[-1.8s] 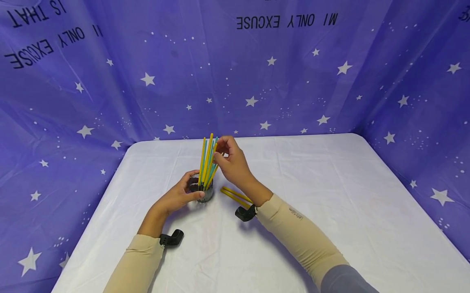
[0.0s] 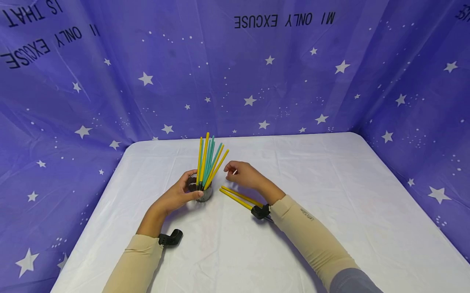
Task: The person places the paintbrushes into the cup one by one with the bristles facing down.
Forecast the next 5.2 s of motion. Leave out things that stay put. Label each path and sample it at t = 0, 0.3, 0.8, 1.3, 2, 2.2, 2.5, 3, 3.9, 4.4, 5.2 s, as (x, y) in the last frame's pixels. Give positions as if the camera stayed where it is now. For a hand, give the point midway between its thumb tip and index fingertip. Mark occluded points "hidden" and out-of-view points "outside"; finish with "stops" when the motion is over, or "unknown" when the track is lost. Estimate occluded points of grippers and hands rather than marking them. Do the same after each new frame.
wide yellow paintbrush: (249, 199) (249, 199) (249, 199) (249, 200) (249, 199) (249, 198) (250, 197) (251, 192) (238, 184) (225, 165) (215, 168)
right hand: (226, 175) (226, 182) (225, 188) (224, 189) (225, 189) (226, 188) (228, 183) (230, 176) (232, 150) (240, 136) (224, 146)

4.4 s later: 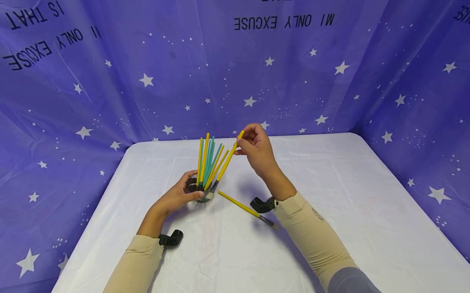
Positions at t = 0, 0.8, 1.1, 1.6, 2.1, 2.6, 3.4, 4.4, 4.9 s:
wide yellow paintbrush: (225, 165) (215, 168) stops
long yellow paintbrush: (248, 209) (248, 209) (248, 209) (248, 209) (248, 209) (248, 209) (248, 210) (247, 205) (247, 200)
right hand: (240, 136) (224, 146) (221, 149) (224, 151) (221, 174) (221, 190) (221, 196) (222, 190) (225, 180)

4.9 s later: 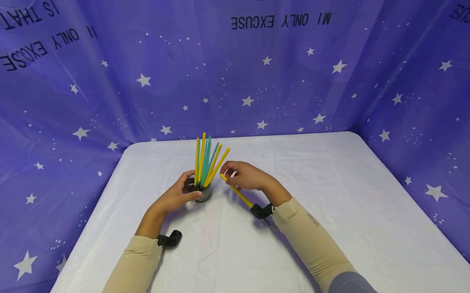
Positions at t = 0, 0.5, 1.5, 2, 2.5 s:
long yellow paintbrush: (245, 199) (240, 193) (229, 157) (221, 165) (212, 168)
right hand: (223, 180) (227, 163) (247, 132) (236, 139) (220, 145)

